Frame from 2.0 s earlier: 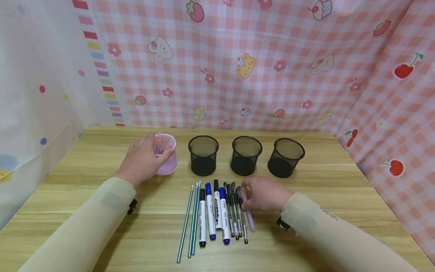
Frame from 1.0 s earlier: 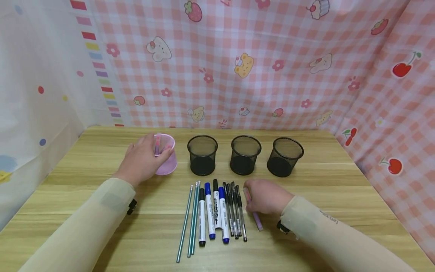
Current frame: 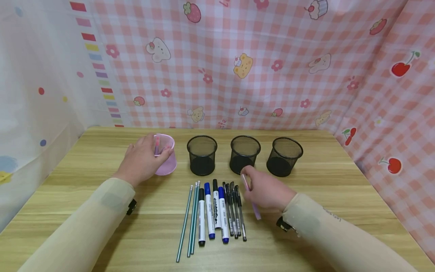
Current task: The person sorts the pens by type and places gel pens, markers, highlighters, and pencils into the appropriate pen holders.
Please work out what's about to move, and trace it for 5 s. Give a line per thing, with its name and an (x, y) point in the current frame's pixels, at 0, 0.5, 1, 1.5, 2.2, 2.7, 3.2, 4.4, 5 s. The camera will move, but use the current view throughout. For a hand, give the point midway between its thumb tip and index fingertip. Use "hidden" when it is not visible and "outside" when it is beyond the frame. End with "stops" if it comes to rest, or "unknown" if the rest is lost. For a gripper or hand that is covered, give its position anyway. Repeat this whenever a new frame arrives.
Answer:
pink and purple highlighter: (251, 197) (242, 188) (231, 180) (218, 171) (203, 158) (200, 147) (195, 142) (186, 140) (181, 142)
right hand: (241, 182) (235, 173) (226, 163) (216, 156) (208, 142) (207, 133) (205, 131) (197, 133) (192, 135)

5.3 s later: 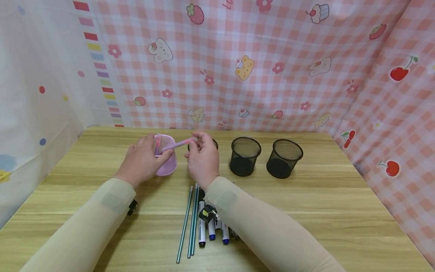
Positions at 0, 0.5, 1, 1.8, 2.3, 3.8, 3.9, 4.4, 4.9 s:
pink and purple highlighter: (178, 144) (165, 150) (165, 150) (165, 150) (165, 150) hidden hidden hidden hidden
left hand: (168, 146) (167, 144) (167, 144) (167, 144) (167, 144) (169, 143) (170, 141) (190, 138) (203, 142)
right hand: (191, 137) (188, 139) (188, 140) (193, 141) (201, 142) (231, 167) (233, 170) (235, 185) (235, 191)

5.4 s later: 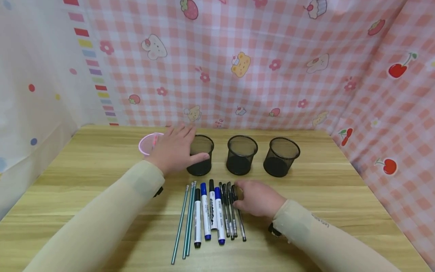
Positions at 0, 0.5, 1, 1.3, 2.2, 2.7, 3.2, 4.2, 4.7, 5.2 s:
black gel pen: (239, 213) (243, 211) (247, 212) (247, 209) (238, 189) (236, 179) (234, 174) (232, 154) (232, 145) (228, 144)
right hand: (232, 191) (233, 188) (235, 190) (236, 185) (236, 167) (238, 160) (237, 155) (242, 141) (245, 135) (242, 135)

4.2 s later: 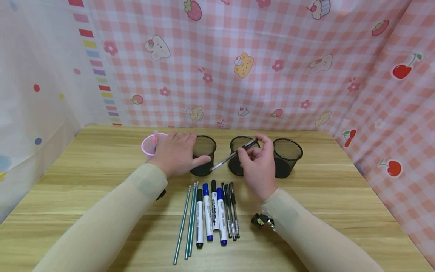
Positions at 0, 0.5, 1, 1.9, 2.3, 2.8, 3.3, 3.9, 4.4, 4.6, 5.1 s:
black gel pen: (235, 154) (235, 146) (231, 144) (221, 149) (215, 150) (211, 151) (206, 153) stops
right hand: (245, 141) (248, 135) (244, 136) (235, 141) (230, 144) (225, 145) (225, 145) (222, 161) (224, 180) (226, 185) (227, 189)

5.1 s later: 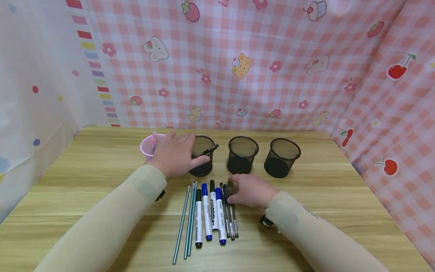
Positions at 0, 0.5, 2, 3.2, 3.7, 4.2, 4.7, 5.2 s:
black gel pen: (234, 210) (235, 210) (241, 209) (237, 197) (234, 191) (232, 180) (231, 165) (233, 152)
right hand: (226, 189) (226, 189) (232, 188) (232, 174) (231, 168) (232, 158) (237, 148) (243, 140)

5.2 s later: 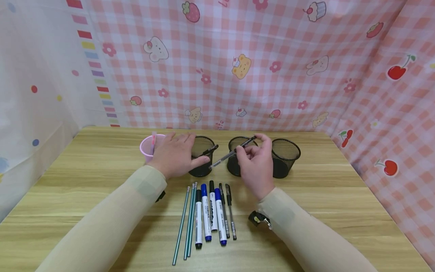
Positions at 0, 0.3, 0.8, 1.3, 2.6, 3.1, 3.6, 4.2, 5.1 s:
black gel pen: (233, 152) (234, 147) (232, 141) (226, 143) (213, 150) (207, 154) stops
right hand: (243, 140) (245, 135) (244, 132) (236, 134) (223, 142) (219, 144) (219, 145) (219, 167) (222, 190)

